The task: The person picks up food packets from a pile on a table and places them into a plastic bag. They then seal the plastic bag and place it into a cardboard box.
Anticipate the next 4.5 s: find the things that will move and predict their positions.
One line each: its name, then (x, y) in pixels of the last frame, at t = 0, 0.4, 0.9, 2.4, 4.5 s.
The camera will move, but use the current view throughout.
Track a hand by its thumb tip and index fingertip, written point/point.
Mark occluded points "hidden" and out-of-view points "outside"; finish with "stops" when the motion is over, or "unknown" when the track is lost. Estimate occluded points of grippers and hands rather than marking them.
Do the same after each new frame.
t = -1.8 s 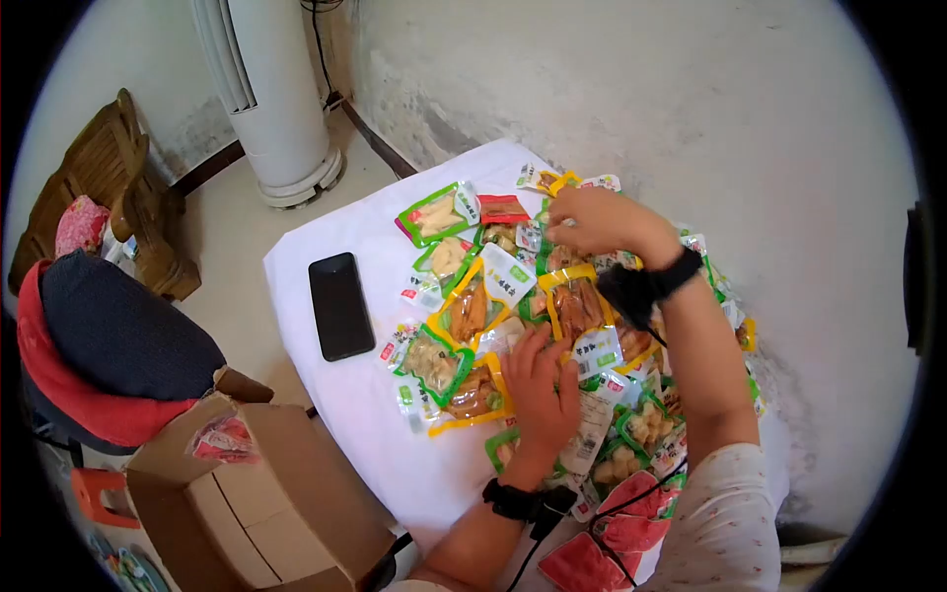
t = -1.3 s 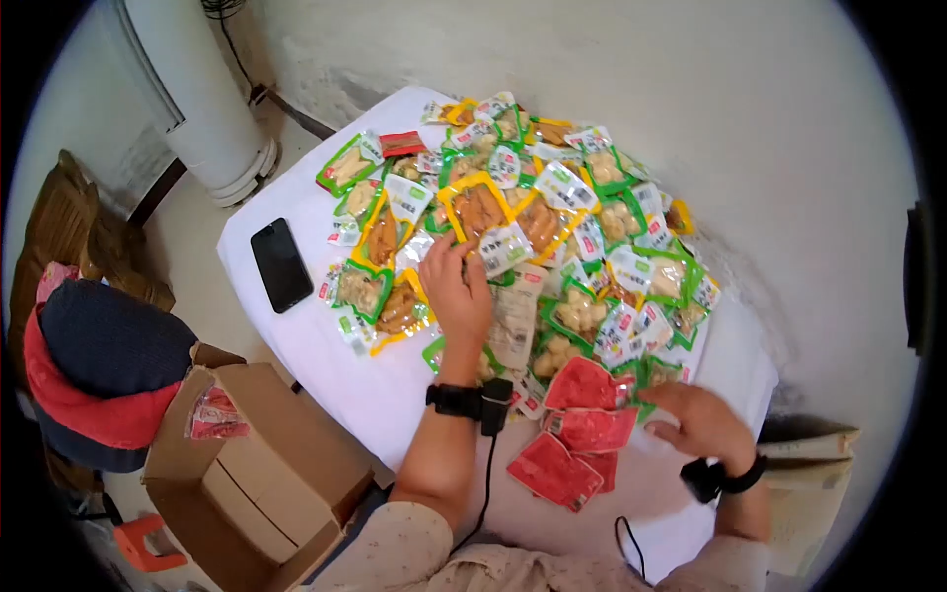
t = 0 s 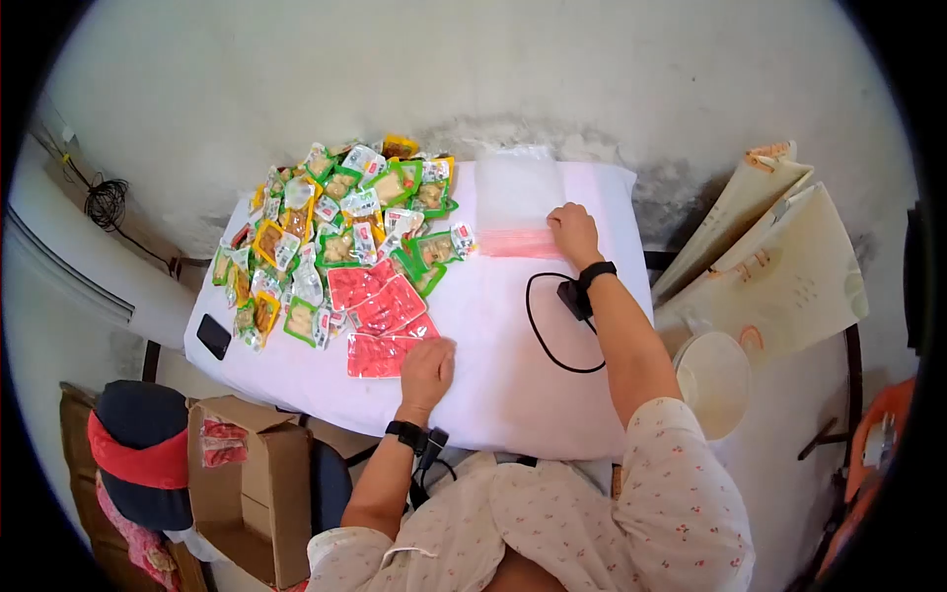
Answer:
clear zip plastic bag: (518, 204) (526, 214) (514, 318) (504, 343) (522, 324)
red food packet: (379, 355) (379, 355) (379, 355) (379, 355) (380, 316)
left hand: (448, 349)/(450, 344) (454, 349)/(454, 341) (491, 351)/(493, 358) (492, 384)/(490, 384) (508, 370)/(504, 355)
right hand: (551, 220)/(550, 216) (561, 242)/(566, 244) (516, 368)/(522, 366) (528, 362)/(528, 359) (415, 337)/(416, 339)

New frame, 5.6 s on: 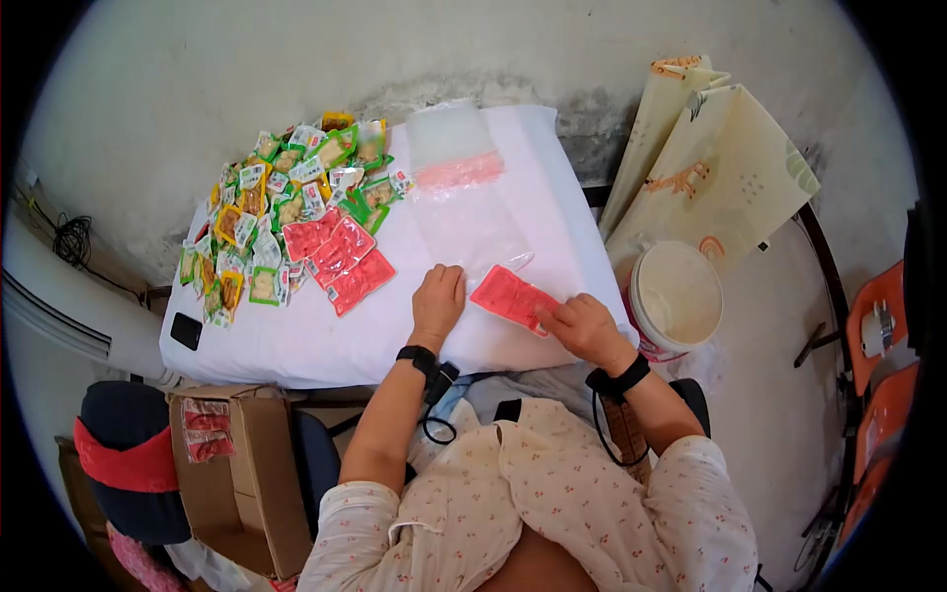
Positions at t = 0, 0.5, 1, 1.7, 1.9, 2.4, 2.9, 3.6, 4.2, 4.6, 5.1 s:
clear zip plastic bag: (471, 232) (473, 244) (472, 249) (473, 250) (469, 252) (475, 245) stops
red food packet: (515, 299) (512, 280) (494, 262) (494, 238) (494, 238) (495, 231) (493, 215) stops
red food packet: (361, 281) (361, 281) (361, 281) (361, 281) (361, 281) (361, 281) (361, 281) (361, 281) (360, 269) (440, 257) (564, 264)
left hand: (462, 274)/(459, 270) (460, 290)/(460, 285) (469, 305)/(470, 299) (469, 307)/(470, 297) (513, 335)/(517, 314) (511, 291)/(503, 258) (503, 271)/(497, 238) (474, 326)/(481, 306) (348, 288)/(344, 284) (414, 267)/(427, 269) (471, 311)/(457, 275)
right hand: (558, 321)/(542, 306) (542, 308)/(532, 292) (515, 292)/(518, 269) (518, 271)/(525, 251) (527, 281)/(529, 261) (531, 280)/(524, 266) (532, 281)/(524, 267) (535, 277)/(528, 263) (534, 286)/(541, 257) (469, 316)/(464, 281) (599, 277)/(587, 275)

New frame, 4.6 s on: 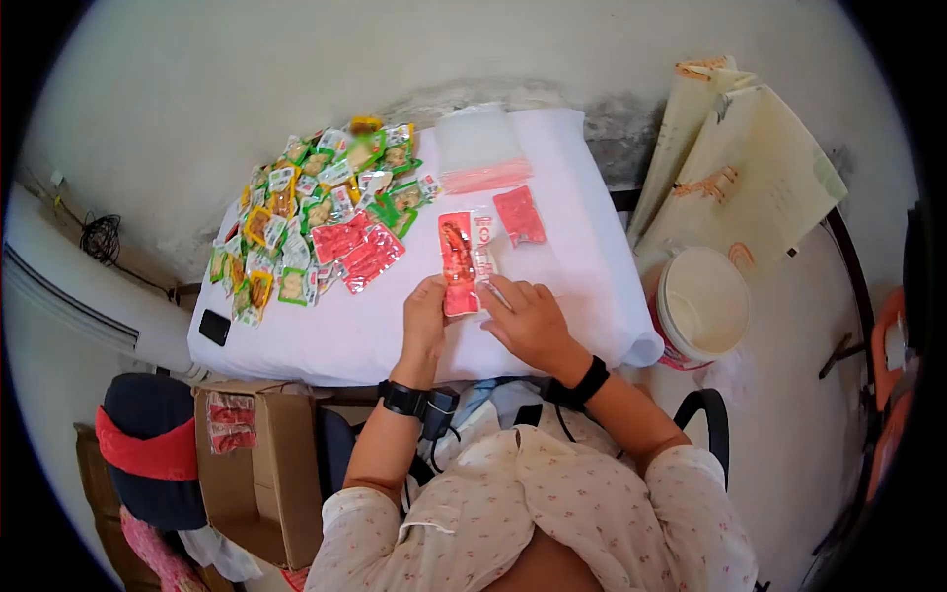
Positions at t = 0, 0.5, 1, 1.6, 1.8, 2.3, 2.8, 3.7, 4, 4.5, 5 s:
red food packet: (465, 262) (588, 270) (558, 327) (504, 272) (502, 271) (485, 250) (476, 237) stops
red food packet: (371, 256) (371, 256) (371, 256) (371, 256) (371, 256) (371, 256) (371, 256) (378, 261) (454, 266) (585, 316) (536, 285)
left hand: (439, 272)/(452, 273) (495, 316)/(482, 280) (491, 304)/(489, 301) (505, 306)/(504, 300) (503, 308)/(501, 305) (497, 306)/(496, 303) (500, 307)/(497, 303) (355, 274)/(350, 274) (442, 309)/(445, 302) (527, 318)/(524, 290) (517, 291)/(521, 281)
right hand: (492, 321)/(487, 286) (623, 285)/(611, 282) (592, 327)/(588, 334) (528, 288)/(521, 290) (524, 287)/(518, 290) (527, 274)/(508, 271) (533, 245)/(499, 257) (548, 309)/(517, 312) (489, 305)/(472, 292) (604, 318)/(596, 308) (553, 297)/(551, 286)

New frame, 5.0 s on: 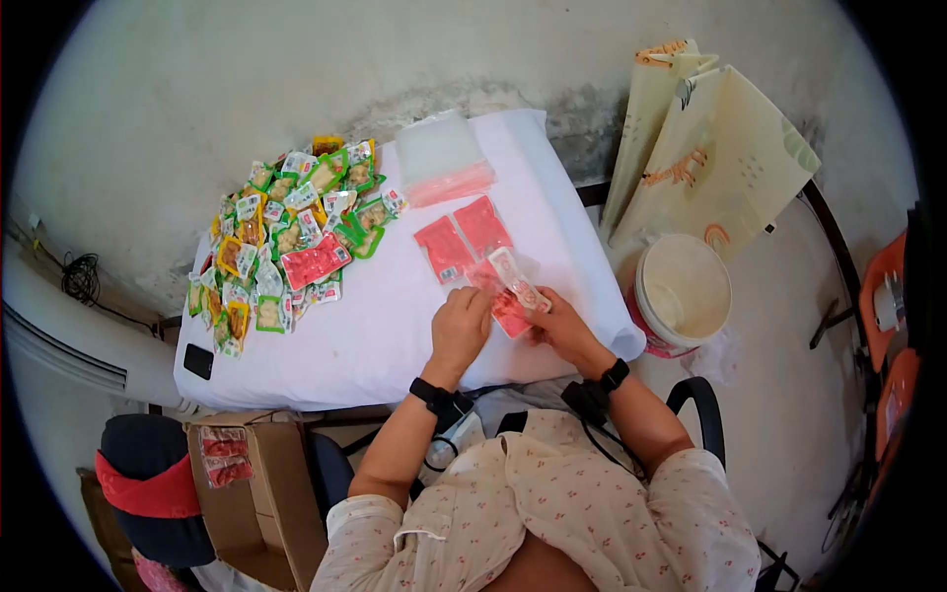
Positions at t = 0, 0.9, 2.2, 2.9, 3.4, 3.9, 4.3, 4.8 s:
red food packet: (507, 292) (491, 272) (483, 229) stops
red food packet: (317, 262) (317, 262) (317, 262) (314, 261) (320, 258) (480, 330) (543, 360) (531, 312)
left hand: (488, 301)/(490, 290) (478, 307)/(481, 300) (495, 279)/(497, 264) (346, 268)/(330, 238) (302, 253)/(305, 249) (478, 308)/(480, 303) (478, 325)/(468, 299) (471, 314)/(469, 309)
right hand: (525, 303)/(522, 291) (503, 294)/(499, 290) (520, 261)/(491, 253) (551, 271)/(511, 268) (541, 296)/(507, 296) (497, 310)/(495, 291) (573, 336)/(564, 333) (564, 311)/(557, 312)

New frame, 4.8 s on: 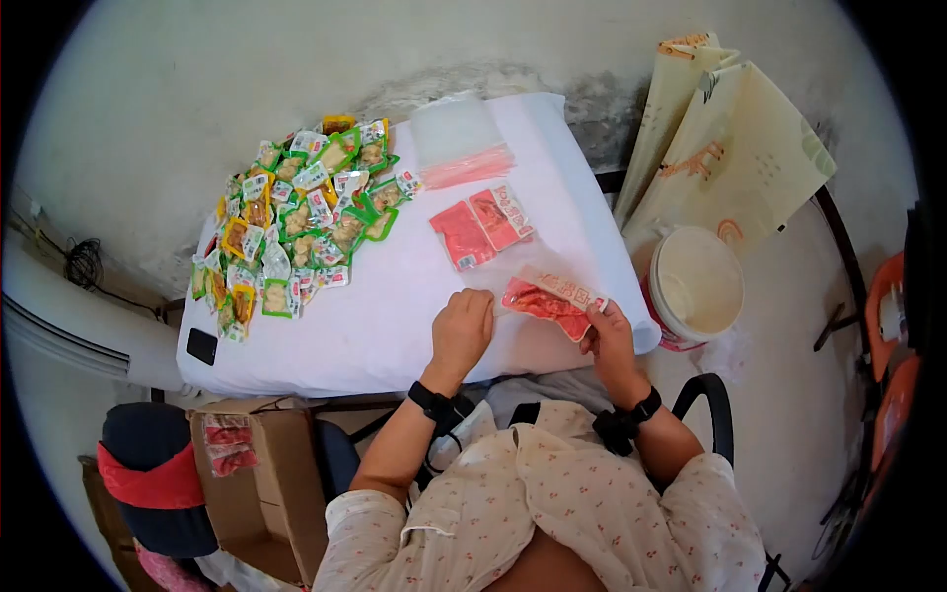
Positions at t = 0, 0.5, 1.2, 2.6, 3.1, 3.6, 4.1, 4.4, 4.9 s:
clear zip plastic bag: (497, 252) (495, 250) (496, 249) (497, 253) (507, 260) (502, 256) (502, 258) (501, 257) (502, 271)
red food packet: (500, 216) (500, 216) (500, 216) (510, 230) (541, 286) (532, 269) (534, 270) (533, 269) (528, 292)
red food packet: (552, 302) (503, 268) (472, 239) (472, 266) (502, 366) (482, 344) stops
left hand: (491, 303)/(489, 298) (492, 306)/(491, 299) (493, 307)/(491, 301) (456, 292)/(457, 287) (416, 222)/(421, 219) (417, 256)/(420, 247) (419, 257)/(423, 249) (416, 253)/(419, 246) (431, 246)/(434, 239)
right hand: (586, 302)/(578, 303) (532, 283)/(527, 281) (497, 257)/(493, 257) (562, 270)/(563, 266) (566, 186)/(567, 185) (570, 221)/(564, 219) (573, 220)/(567, 219) (569, 217)/(564, 215) (462, 254)/(464, 229)

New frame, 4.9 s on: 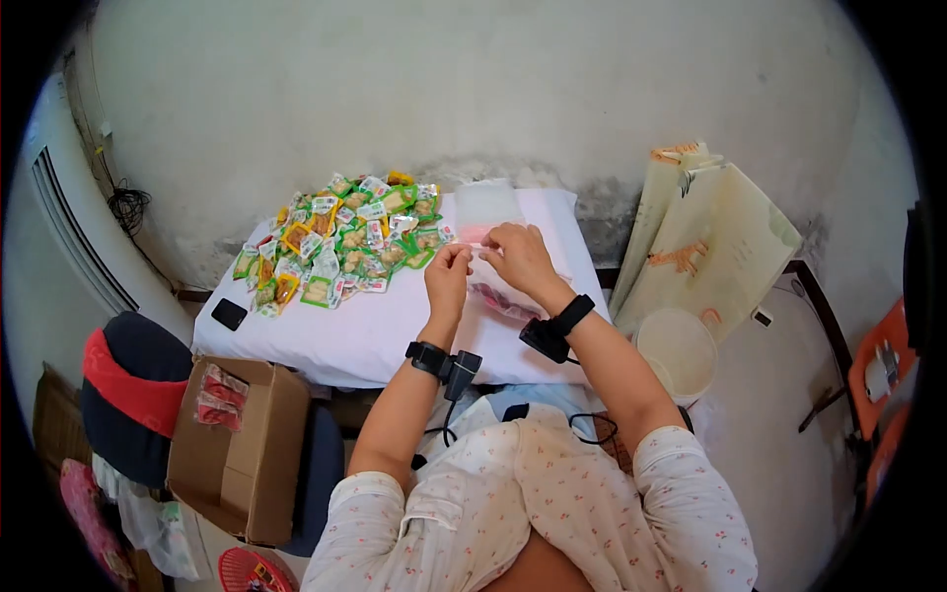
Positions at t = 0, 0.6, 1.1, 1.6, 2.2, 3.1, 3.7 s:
left hand: (467, 246)/(469, 244) (477, 246)/(477, 244) (478, 246)/(475, 244) (478, 245)/(476, 244) (479, 248)/(474, 244) (494, 253)/(488, 251) (502, 249)/(496, 246)
right hand: (486, 250)/(490, 235) (490, 246)/(494, 242) (488, 245)/(491, 243) (488, 246)/(491, 243) (503, 243)/(507, 242) (521, 244)/(524, 240) (535, 244)/(538, 242)

